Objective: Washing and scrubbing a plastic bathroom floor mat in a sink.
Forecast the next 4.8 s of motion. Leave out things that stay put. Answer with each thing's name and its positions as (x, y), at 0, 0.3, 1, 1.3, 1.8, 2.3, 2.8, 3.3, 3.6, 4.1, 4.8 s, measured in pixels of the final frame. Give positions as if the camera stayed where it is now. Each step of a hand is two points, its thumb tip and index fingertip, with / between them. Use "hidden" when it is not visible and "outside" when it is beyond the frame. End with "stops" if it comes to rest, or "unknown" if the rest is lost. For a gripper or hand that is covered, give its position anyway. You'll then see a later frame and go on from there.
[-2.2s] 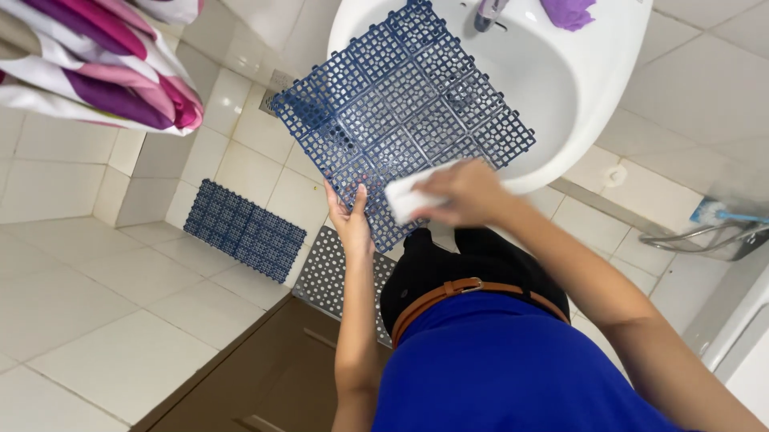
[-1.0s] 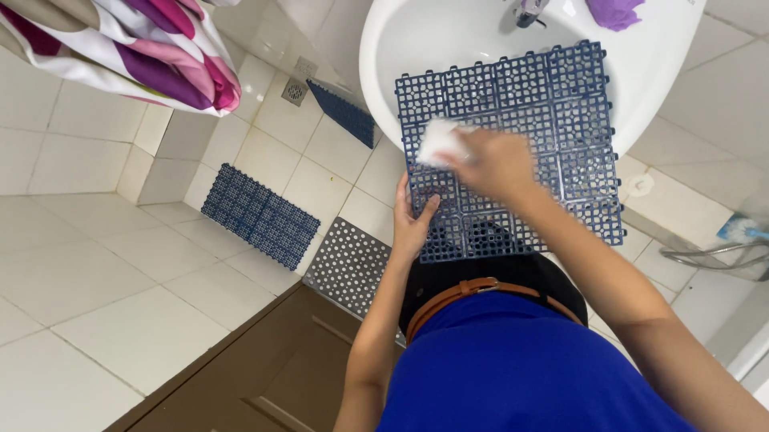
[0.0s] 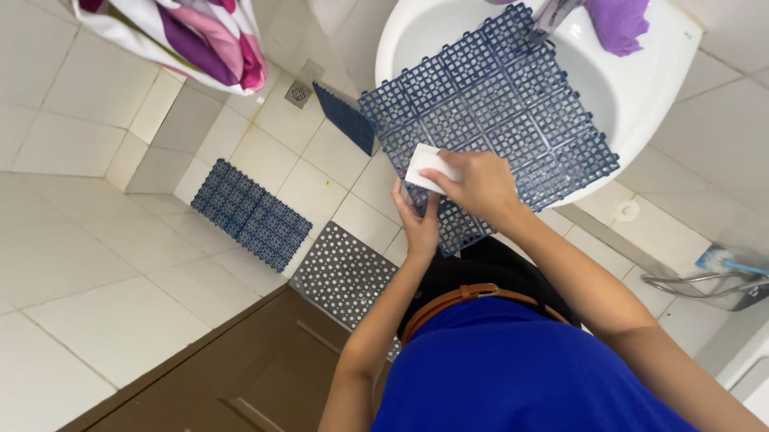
blue plastic grid mat: (487, 130) (479, 144) (464, 135) (466, 142) (452, 141) (438, 149) (430, 147) (421, 133) (424, 121) (419, 129) (491, 85)
white scrub brush: (445, 173) (479, 152) (501, 80) (391, 113) (386, 125) (387, 120) (493, 77) (494, 109) (416, 198) (493, 89) (621, 2)
left hand: (435, 192)/(403, 173) (397, 167)/(377, 147) (392, 149)/(359, 125) (393, 159)/(359, 137) (379, 162)/(342, 142) (366, 175)/(329, 159) (361, 177)/(325, 165) (365, 169)/(324, 160) (361, 163)/(319, 159) (392, 149)/(349, 128) (525, 195)/(574, 165)
right hand: (425, 175)/(442, 154) (460, 150)/(477, 135) (486, 70)/(505, 73) (376, 120)/(391, 98) (368, 136)/(383, 113) (370, 127)/(387, 109) (477, 73)/(503, 63) (479, 99)/(501, 98) (394, 207)/(409, 186) (496, 73)/(504, 63) (606, 32)/outside

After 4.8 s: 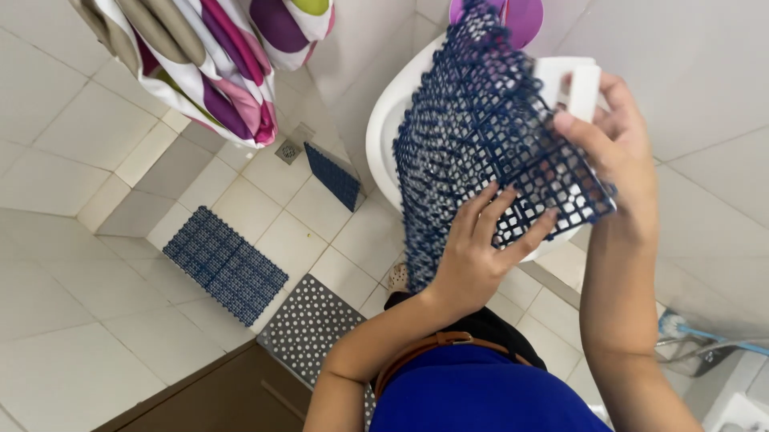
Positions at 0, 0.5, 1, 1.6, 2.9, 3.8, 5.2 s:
blue plastic grid mat: (481, 150) (458, 197) (437, 201) (431, 196) (448, 192) stops
white scrub brush: (570, 102) (584, 229) (604, 225) (496, 204) (429, 233) (446, 204) (463, 223)
left hand: (508, 236)/(546, 211) (478, 284)/(510, 281) (443, 274)/(473, 266) (395, 238)/(377, 224) (418, 249)/(402, 229) (426, 246)/(410, 228) (421, 250)/(405, 231)
right hand: (562, 120)/(575, 81) (582, 223)/(587, 204) (605, 213)/(604, 202) (502, 195)/(501, 171) (416, 233)/(426, 216) (419, 216)/(431, 200) (433, 225)/(453, 222)

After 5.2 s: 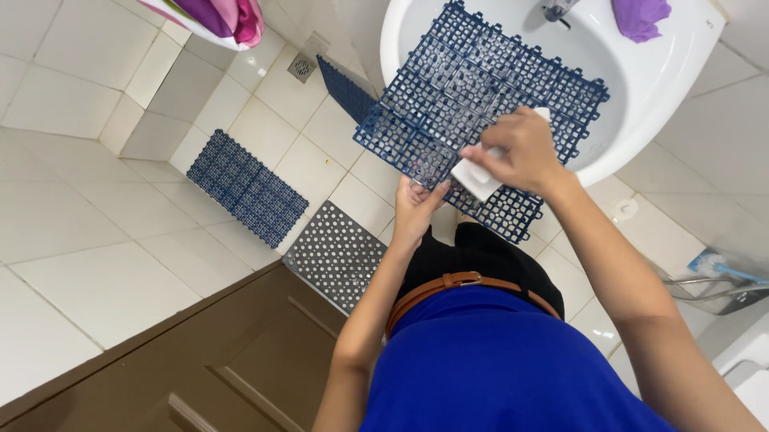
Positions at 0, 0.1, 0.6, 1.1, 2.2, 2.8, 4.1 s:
white scrub brush: (499, 156) (494, 158) (503, 156) (455, 182) (522, 111) (474, 120) (439, 108)
left hand: (446, 185)/(429, 163) (445, 186)/(429, 164) (448, 187)/(425, 162) (434, 191)/(422, 166) (441, 193)/(429, 173) (431, 190)/(418, 161) (411, 181)/(397, 153)
right hand: (462, 158)/(486, 154) (466, 164)/(491, 161) (507, 159)/(541, 101) (449, 183)/(431, 153) (501, 102)/(511, 85) (451, 115)/(456, 94) (413, 100)/(422, 82)

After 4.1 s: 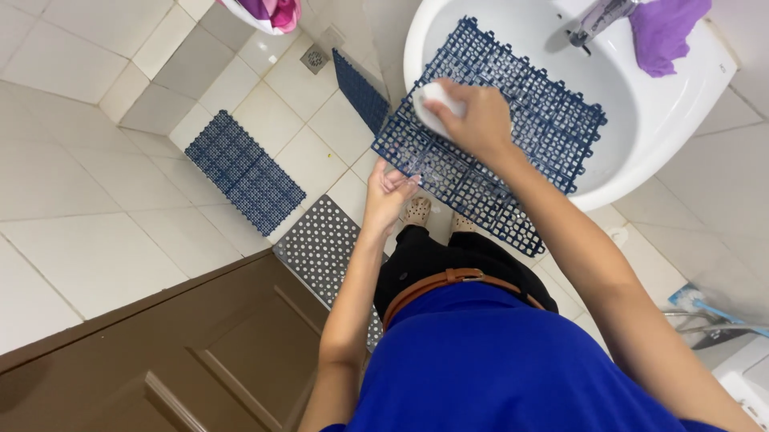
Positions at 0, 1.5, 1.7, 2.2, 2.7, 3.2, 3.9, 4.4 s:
blue plastic grid mat: (493, 134) (495, 149) (488, 146) (507, 159) (500, 153) (482, 147) (544, 129) (552, 128)
white scrub brush: (452, 113) (479, 137) (463, 151) (516, 153) (542, 145) (490, 158) (497, 162) (510, 144)
left hand: (415, 181)/(404, 152) (418, 217)/(404, 187) (387, 176)/(397, 152) (436, 212)/(437, 180) (438, 196)/(423, 150) (414, 194)/(400, 147) (468, 168)/(439, 111) (478, 170)/(448, 112)
right hand: (428, 102)/(437, 86) (456, 121)/(470, 103) (437, 148)/(444, 125) (488, 142)/(504, 122) (528, 124)/(543, 114) (475, 142)/(493, 122) (488, 148)/(502, 134) (487, 130)/(506, 110)

